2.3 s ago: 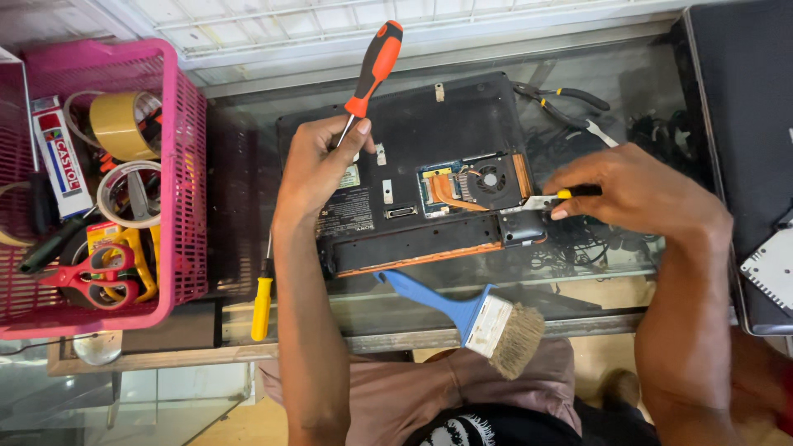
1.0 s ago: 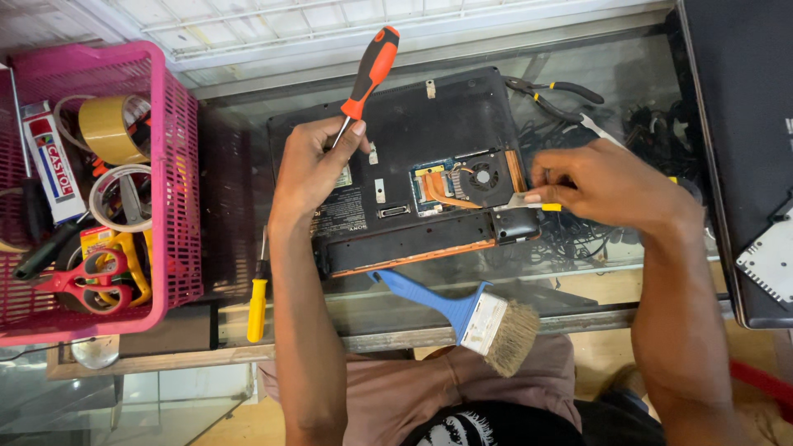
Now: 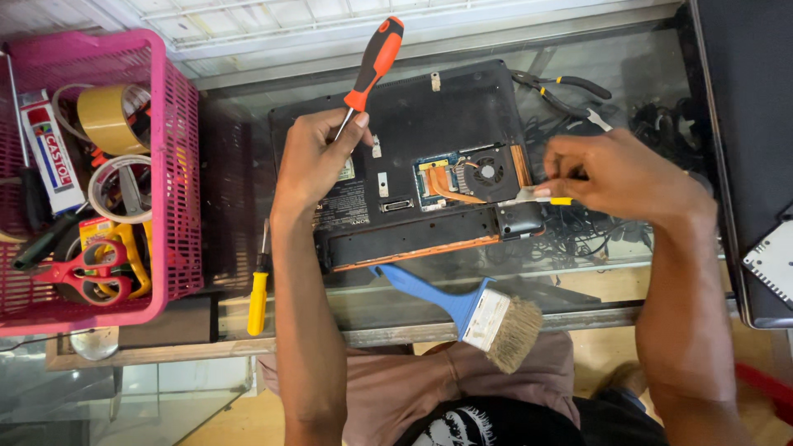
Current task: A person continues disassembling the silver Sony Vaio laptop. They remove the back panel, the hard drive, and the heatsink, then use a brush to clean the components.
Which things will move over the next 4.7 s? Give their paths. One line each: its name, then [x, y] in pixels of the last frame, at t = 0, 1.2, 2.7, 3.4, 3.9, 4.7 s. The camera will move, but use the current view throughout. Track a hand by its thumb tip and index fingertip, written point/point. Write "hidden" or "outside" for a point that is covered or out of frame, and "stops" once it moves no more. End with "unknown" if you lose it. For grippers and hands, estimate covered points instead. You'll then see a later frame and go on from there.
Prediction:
yellow and black utility knife: [595, 193] [593, 195] [576, 198] [608, 175] stops
right hand: [540, 202]/[557, 192] [541, 199]/[544, 190] [526, 203]/[542, 196] [555, 195]/[552, 196] [539, 199]/[542, 199] [540, 192]/[529, 188]

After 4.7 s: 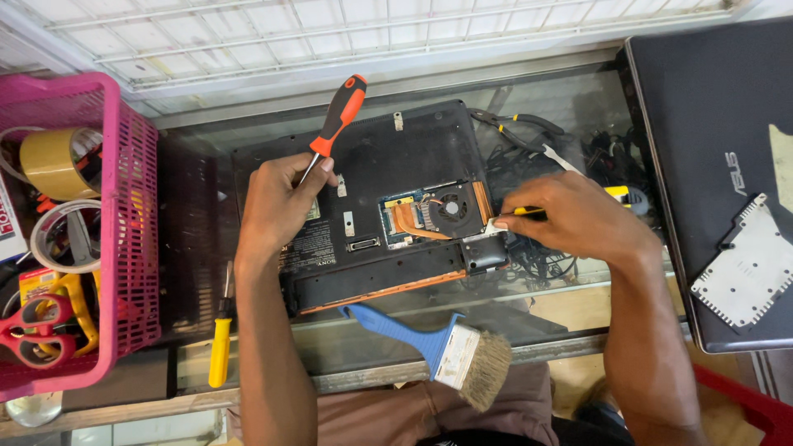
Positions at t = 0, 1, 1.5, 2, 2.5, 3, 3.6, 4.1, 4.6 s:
orange and black screwdriver: [332, 128] [331, 127] [331, 127] [332, 128] [333, 127] [315, 114] [309, 113] [334, 119] [345, 121]
yellow and black utility knife: [564, 208] [559, 211] [565, 212] [567, 210] [562, 200] [553, 222] [507, 264] stops
flat metal pry tool: [572, 170] [572, 170] [572, 170] [572, 170] [572, 170] hidden hidden [565, 183] [572, 186]
left hand: [328, 172]/[337, 191] [330, 168]/[335, 197] [329, 168]/[336, 196] [330, 168]/[336, 197] [330, 169]/[337, 196] [307, 150]/[326, 184] [304, 150]/[324, 181] [329, 158]/[340, 193] [339, 161]/[349, 196]
right hand: [501, 227]/[492, 223] [498, 237]/[502, 234] [500, 236]/[512, 238] [498, 237]/[515, 231] [495, 215]/[509, 212] [531, 167]/[545, 179] [522, 184]/[539, 182] [576, 189]/[575, 191] [570, 212]/[572, 196]

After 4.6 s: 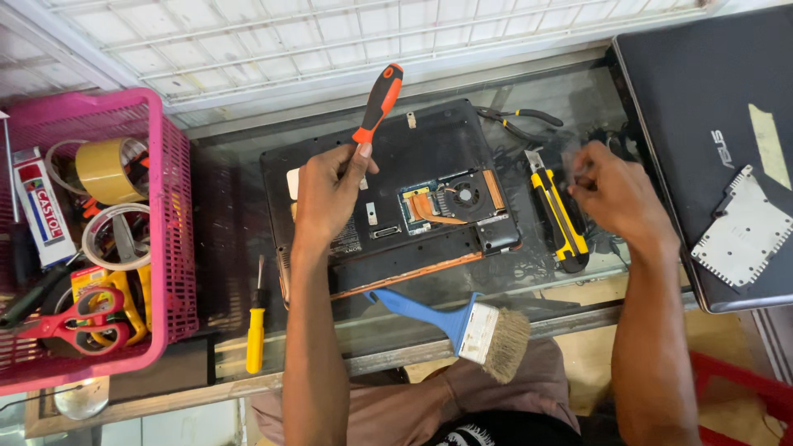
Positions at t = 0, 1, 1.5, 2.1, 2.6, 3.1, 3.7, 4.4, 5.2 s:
orange and black screwdriver: [373, 116] [374, 120] [376, 121] [382, 126] [385, 128] [388, 130] stops
flat metal pry tool: [577, 167] [541, 232] [552, 208] [547, 201] [539, 201] [536, 203] [542, 199] [542, 200] [549, 167]
left hand: [369, 151]/[376, 186] [366, 156]/[379, 181] [366, 153]/[380, 181] [377, 160]/[380, 189] [373, 163]/[386, 181] [376, 162]/[386, 183] stops
right hand: [576, 196]/[577, 181] [532, 229]/[510, 227] [547, 208]/[528, 214] [544, 208]/[533, 210] [535, 210]/[523, 208] [532, 211]/[523, 209] [531, 210]/[522, 209] [526, 219]/[516, 216] [535, 196]/[525, 201]

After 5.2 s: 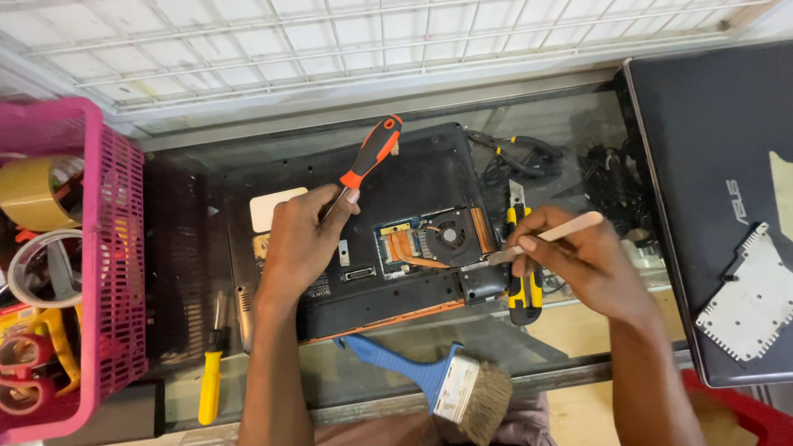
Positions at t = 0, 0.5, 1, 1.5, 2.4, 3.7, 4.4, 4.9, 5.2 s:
flat metal pry tool: [543, 238] [536, 235] [540, 237] [536, 234] [545, 246] [541, 236] [542, 239] [526, 241] [516, 239]
right hand: [525, 250]/[514, 253] [521, 248]/[509, 253] [523, 249]/[516, 248] [521, 247]/[515, 249] [517, 272]/[518, 267] [521, 256]/[517, 256] [514, 256]/[509, 252] [503, 258]/[499, 259] [492, 259]/[476, 253]

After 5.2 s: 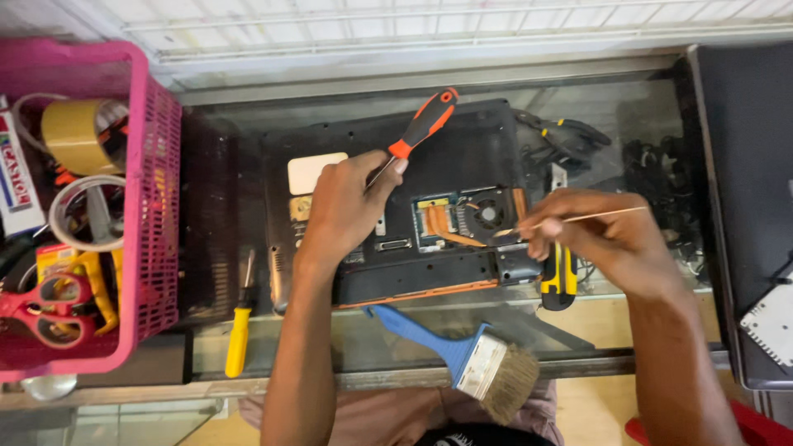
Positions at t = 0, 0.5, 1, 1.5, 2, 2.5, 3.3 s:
orange and black screwdriver: [415, 133] [415, 135] [415, 133] [418, 133] [347, 121] [291, 106] [275, 162]
flat metal pry tool: [570, 219] [484, 212] [484, 212] [482, 214] [490, 224] [500, 229] [487, 247]
left hand: [402, 171]/[393, 198] [399, 174]/[397, 190] [396, 171]/[398, 187] [400, 170]/[399, 185] [335, 161]/[345, 183] [294, 145]/[300, 171] [267, 222]/[273, 218]
right hand: [542, 237]/[524, 231] [461, 227]/[462, 232] [461, 226]/[461, 231] [457, 231]/[457, 233] [470, 248]/[469, 239] [498, 247]/[486, 239] [481, 260]/[464, 241]

